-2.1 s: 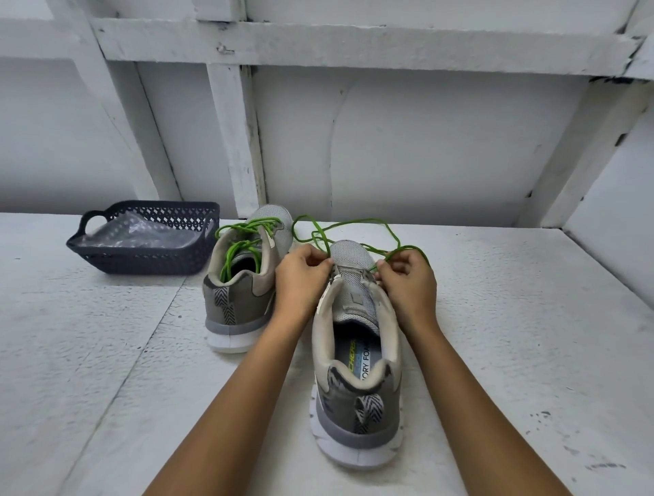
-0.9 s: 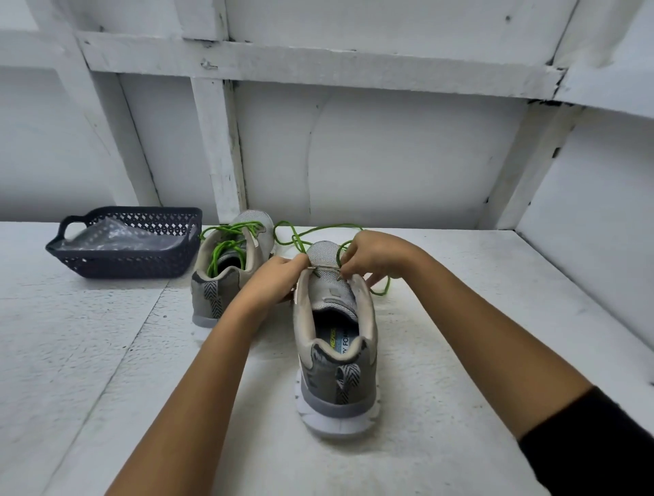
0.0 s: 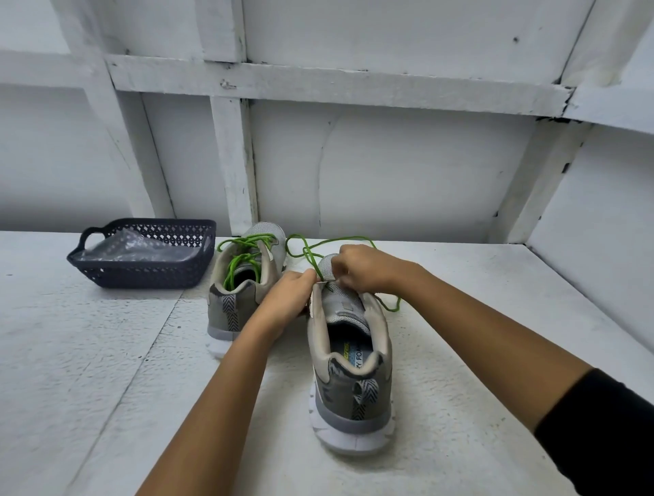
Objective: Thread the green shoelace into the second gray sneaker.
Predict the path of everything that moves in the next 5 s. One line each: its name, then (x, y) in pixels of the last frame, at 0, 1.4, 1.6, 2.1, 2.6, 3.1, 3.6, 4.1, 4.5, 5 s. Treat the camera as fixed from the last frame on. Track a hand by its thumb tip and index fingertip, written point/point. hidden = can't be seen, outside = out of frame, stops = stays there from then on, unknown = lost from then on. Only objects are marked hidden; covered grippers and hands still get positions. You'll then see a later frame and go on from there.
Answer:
green shoelace: (319, 258) (330, 266) (336, 261) (351, 254) (349, 256) (348, 259) (347, 259) (346, 260) (354, 232) (342, 252)
left hand: (311, 272)/(313, 287) (336, 282)/(323, 298) (339, 286)/(322, 299) (330, 270)/(322, 279) (342, 215)/(346, 211) (342, 217)/(351, 220) (346, 219)/(355, 221) (327, 212)/(333, 212) (326, 210)/(337, 211) (333, 204)/(337, 202)
right hand: (339, 276)/(337, 276) (344, 250)/(344, 255) (348, 221)/(347, 226) (352, 200)/(348, 206) (345, 206)/(341, 208) (351, 205)/(341, 196) (360, 214)/(342, 197) (363, 260)/(381, 284) (356, 167)/(350, 171) (346, 208)/(341, 220)

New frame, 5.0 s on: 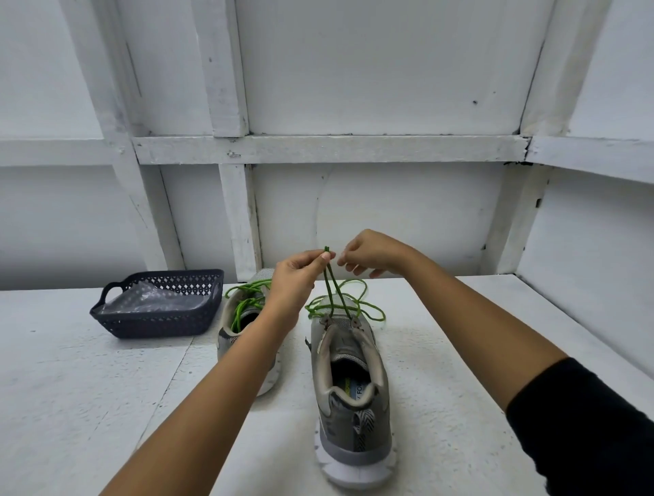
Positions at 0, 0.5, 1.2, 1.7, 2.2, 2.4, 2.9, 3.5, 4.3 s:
green shoelace: (339, 295) (342, 298) (345, 274) (340, 263) (333, 302) (334, 304) (351, 299) (350, 282) (351, 335)
left hand: (328, 253)/(332, 251) (332, 253)/(339, 250) (366, 323)/(337, 320) (356, 284)/(330, 255) (338, 280)/(340, 271) (339, 284)/(341, 277) (365, 322)/(344, 327) (359, 315)/(339, 313) (329, 313)/(342, 320)
right hand: (341, 254)/(337, 265) (330, 260)/(323, 265) (341, 208)/(332, 212) (326, 189)/(316, 191) (352, 272)/(343, 264) (322, 309)/(320, 312) (328, 272)/(327, 281) (318, 242)/(314, 252) (335, 309)/(341, 311)

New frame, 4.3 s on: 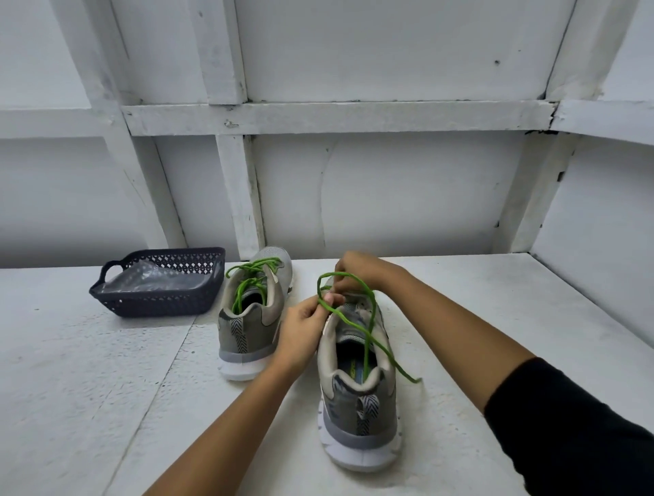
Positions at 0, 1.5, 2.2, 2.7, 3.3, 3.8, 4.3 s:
green shoelace: (353, 315) (364, 306) (362, 243) (360, 250) (363, 330) (358, 307) (356, 316)
left hand: (330, 293)/(344, 299) (345, 264)/(341, 252) (365, 304)/(354, 305) (343, 250)/(333, 236) (335, 293)/(354, 307) (340, 296)/(355, 317) (333, 289)/(340, 287)
right hand: (336, 289)/(342, 290) (332, 274)/(337, 296) (324, 173)/(318, 185) (294, 200)/(290, 208) (359, 286)/(376, 300) (349, 204)/(350, 204) (350, 275)/(350, 282)

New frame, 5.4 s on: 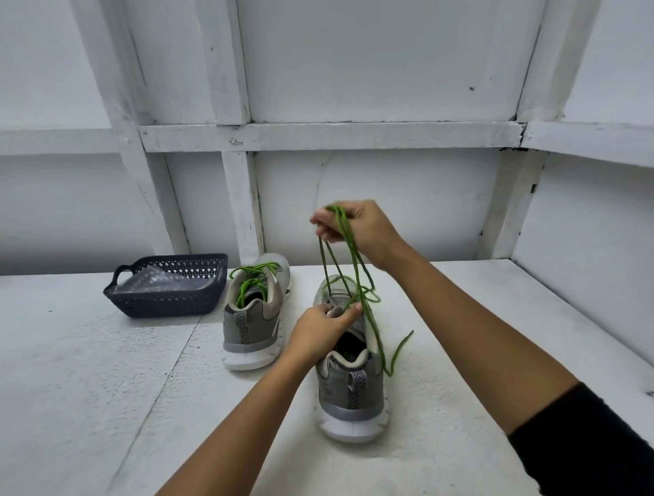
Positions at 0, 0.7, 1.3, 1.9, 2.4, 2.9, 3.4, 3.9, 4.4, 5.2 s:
green shoelace: (355, 271) (343, 233) (345, 236) (337, 271) (333, 284) (282, 350) (316, 325) (315, 333) (326, 337) (327, 362)
left hand: (358, 301)/(336, 313) (363, 302)/(336, 316) (363, 255)/(373, 271) (273, 355)/(290, 338) (286, 216)/(281, 231) (256, 163)/(289, 158) (308, 192)/(339, 224) (331, 220)/(334, 216) (349, 232)/(347, 257) (345, 302)/(349, 303)
right hand: (317, 215)/(311, 223) (298, 153)/(287, 164) (310, 151)/(302, 163) (324, 154)/(316, 165) (274, 213)/(267, 205) (268, 235)/(266, 258) (351, 174)/(341, 184) (352, 272)/(328, 274) (364, 268)/(355, 271) (358, 293)/(364, 295)

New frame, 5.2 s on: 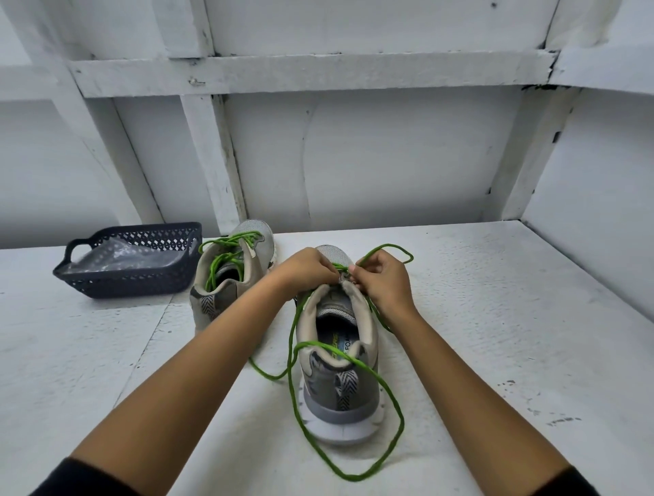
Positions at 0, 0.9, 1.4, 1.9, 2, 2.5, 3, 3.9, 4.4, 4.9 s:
green shoelace: (317, 345) (318, 339) (301, 339) (309, 335) (310, 335) (302, 339) (292, 340) (295, 340) (293, 349) (301, 352)
left hand: (336, 277)/(341, 277) (317, 261)/(321, 266) (305, 256)/(308, 275) (335, 276)/(308, 285) (329, 275)/(303, 289) (264, 261)/(268, 269) (248, 238)/(250, 248) (306, 224)/(300, 229) (316, 251)/(309, 269) (337, 277)/(332, 271)
right hand: (351, 267)/(358, 269) (352, 291)/(342, 282) (348, 293)/(336, 292) (350, 294)/(337, 288) (350, 294)/(338, 289) (354, 291)/(343, 300) (351, 291)/(346, 302) (352, 290)/(343, 277) (353, 294)/(342, 299) (362, 279)/(348, 284)

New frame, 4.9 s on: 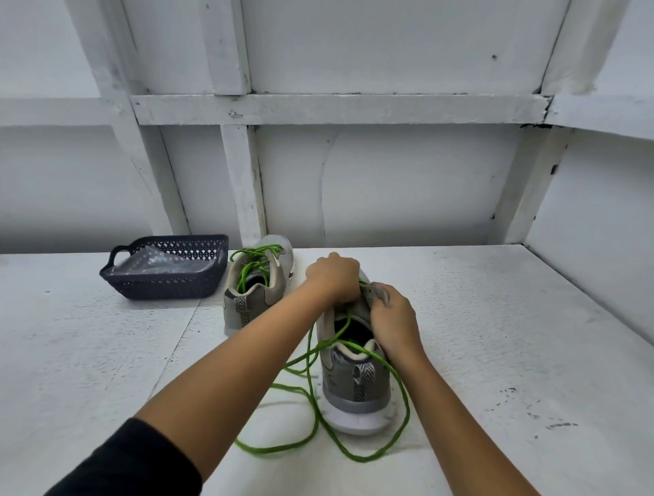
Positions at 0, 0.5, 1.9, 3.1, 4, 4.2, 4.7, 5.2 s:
green shoelace: (317, 356) (314, 361) (327, 334) (360, 317) (363, 328) stops
left hand: (351, 288)/(346, 283) (357, 288)/(352, 293) (305, 176)/(303, 176) (320, 242)/(333, 250) (316, 278)/(319, 277) (318, 278)/(322, 276) (322, 276)/(320, 273) (327, 279)/(331, 280)
right hand: (375, 290)/(362, 294) (379, 290)/(366, 289) (297, 268)/(297, 284) (353, 196)/(344, 207) (341, 288)/(336, 289) (339, 288)/(334, 287) stops

